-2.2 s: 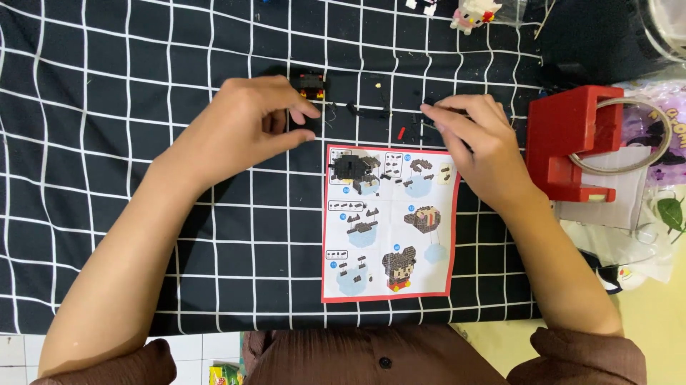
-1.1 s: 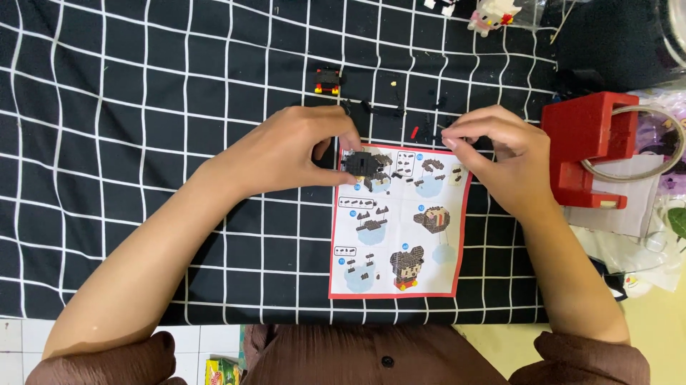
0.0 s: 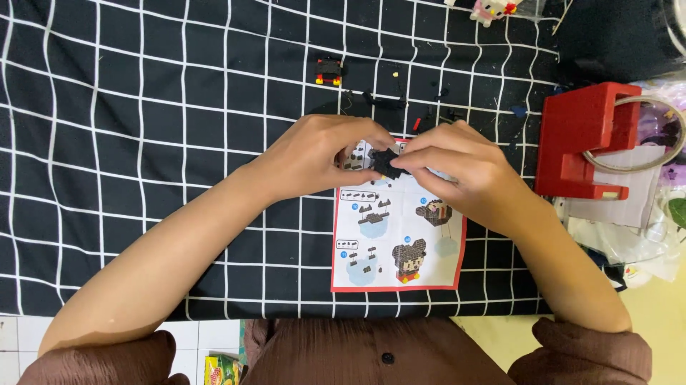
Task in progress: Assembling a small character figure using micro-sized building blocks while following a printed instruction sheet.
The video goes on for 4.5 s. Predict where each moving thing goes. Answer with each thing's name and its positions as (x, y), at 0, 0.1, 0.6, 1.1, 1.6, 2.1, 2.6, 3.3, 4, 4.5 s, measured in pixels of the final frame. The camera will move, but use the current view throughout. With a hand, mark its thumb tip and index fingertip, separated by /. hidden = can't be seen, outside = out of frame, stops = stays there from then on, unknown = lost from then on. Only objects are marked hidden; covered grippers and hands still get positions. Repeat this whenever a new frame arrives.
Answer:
left hand: (379, 178)/(388, 147) (378, 178)/(390, 142) (376, 180)/(390, 129) (376, 182)/(387, 127) (376, 182)/(390, 125) (378, 185)/(390, 129) (368, 167)/(388, 120) (374, 168)/(391, 121) (373, 170)/(393, 128) (373, 181)/(387, 118)
right hand: (410, 157)/(400, 167) (402, 155)/(394, 166) (392, 164)/(398, 162) (388, 161)/(392, 161) (389, 162)/(389, 163) (390, 165)/(390, 162) (385, 164)/(389, 164) (413, 160)/(405, 139) (393, 167)/(395, 170) (480, 113)/(469, 99)

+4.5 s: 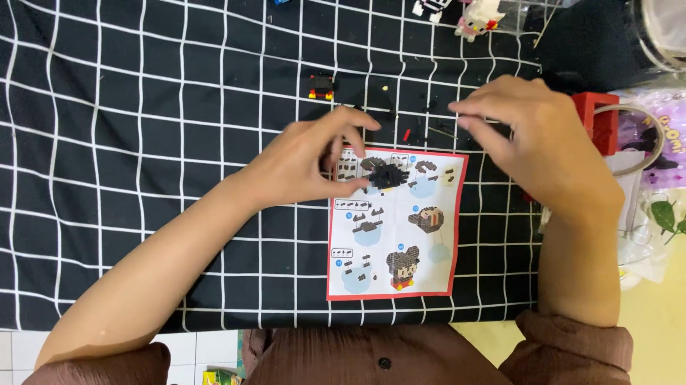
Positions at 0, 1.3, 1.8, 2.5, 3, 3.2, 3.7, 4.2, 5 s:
black micro-block head assembly: (387, 176) (374, 168) (375, 168) (370, 172) stops
left hand: (363, 191)/(374, 130) (356, 180)/(354, 147) (362, 180)/(363, 158) (357, 186)/(358, 164) (359, 187)/(354, 164) (338, 163)/(358, 151) (336, 131)/(366, 117) (337, 128)/(355, 126) (315, 100)/(329, 93)
right hand: (462, 124)/(452, 111) (382, 188)/(372, 158) (408, 200)/(407, 201) (450, 104)/(437, 92) (447, 106)/(431, 99) (456, 123)/(440, 127) (463, 122)/(448, 121) (458, 129)/(447, 122) (433, 126)/(435, 129)

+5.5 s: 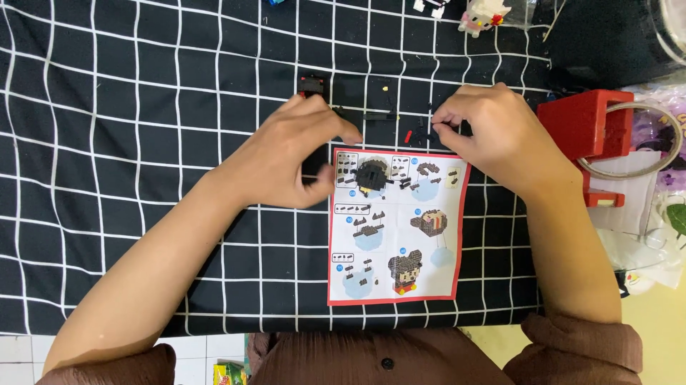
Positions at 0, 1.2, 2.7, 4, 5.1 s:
black micro-block head assembly: (371, 176) (305, 73) (349, 150) (354, 196) (360, 207)
red-bordered instruction sheet: (396, 226) (396, 226) (396, 226) (396, 242) (399, 251)
left hand: (329, 165)/(355, 143) (318, 96)/(281, 70) (348, 176)/(339, 143) (345, 217)/(354, 183) (352, 221)/(363, 198)
right hand: (445, 126)/(438, 128) (460, 157)/(455, 150) (383, 224)/(379, 236) (440, 188)/(426, 169) (448, 155)/(439, 129)

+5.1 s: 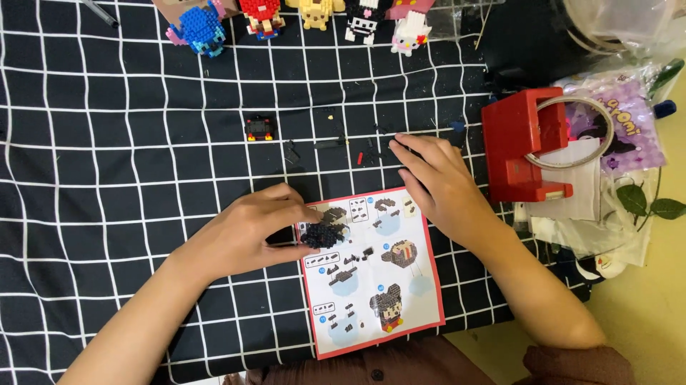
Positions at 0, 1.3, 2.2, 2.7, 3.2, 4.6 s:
black micro-block head assembly: (320, 235) (327, 221) (323, 214) stops
left hand: (315, 250)/(321, 227) (325, 238)/(321, 213) (321, 230)/(316, 207) (320, 229)/(317, 204) (257, 161)/(263, 150) (297, 177)/(294, 171)
right hand: (401, 171)/(387, 149) (392, 165)/(388, 161) (432, 101)/(427, 93) (411, 139)/(405, 126) (401, 154)/(391, 141) (396, 169)/(387, 164)

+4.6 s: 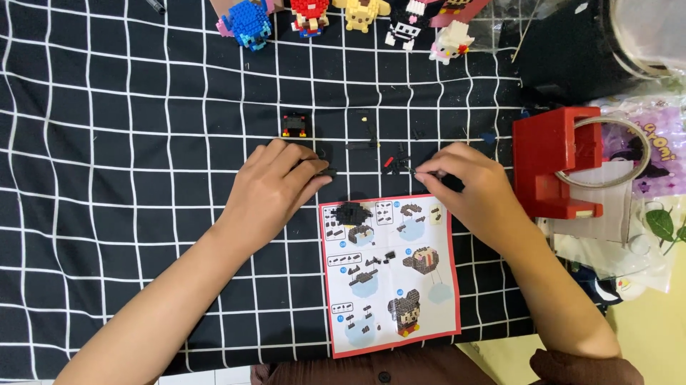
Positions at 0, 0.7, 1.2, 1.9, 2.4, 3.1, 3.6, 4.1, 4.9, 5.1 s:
black micro-block head assembly: (350, 214) (350, 214) (351, 218) (348, 216) (347, 213) (323, 206) (350, 238) stops
left hand: (328, 175)/(325, 169) (330, 178)/(334, 173) (352, 231)/(349, 206) (351, 228)/(350, 205) (349, 226)/(346, 203) (330, 221)/(325, 199) (351, 249)/(352, 230) (356, 259)/(352, 231) (320, 180)/(320, 180) (327, 183)/(330, 183)
right hand: (424, 175)/(416, 169) (412, 174)/(402, 175) (408, 178)/(398, 178) (396, 175)/(390, 173) (394, 264)/(384, 254) (392, 270)/(378, 264) (393, 252)/(377, 248) (424, 200)/(413, 196) (440, 172)/(428, 167) (434, 162)/(419, 152)

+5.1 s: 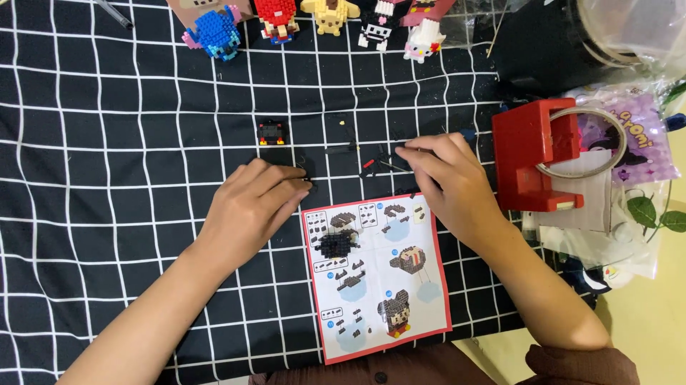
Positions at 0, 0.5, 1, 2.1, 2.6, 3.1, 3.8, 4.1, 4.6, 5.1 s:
black and red block body with yellow feet: (271, 133) (271, 133) (271, 133) (271, 133) (273, 137) (274, 132) (287, 152) stops
left hand: (306, 190)/(309, 190) (307, 189)/(312, 182) (297, 195)/(294, 163) (267, 160)/(261, 135) (267, 159)/(271, 128) (283, 172)/(290, 151) (315, 210)/(319, 198) (318, 225)/(322, 211) (322, 229)/(322, 216) (323, 231)/(319, 214)
right hand: (413, 162)/(397, 154) (399, 157)/(382, 143) (393, 165)/(383, 158) (400, 157)/(397, 153) (407, 154)/(404, 151) (416, 158)/(410, 150) (408, 197)/(400, 184) (402, 201)/(392, 190) (394, 193)/(382, 188) (380, 221)/(371, 219)

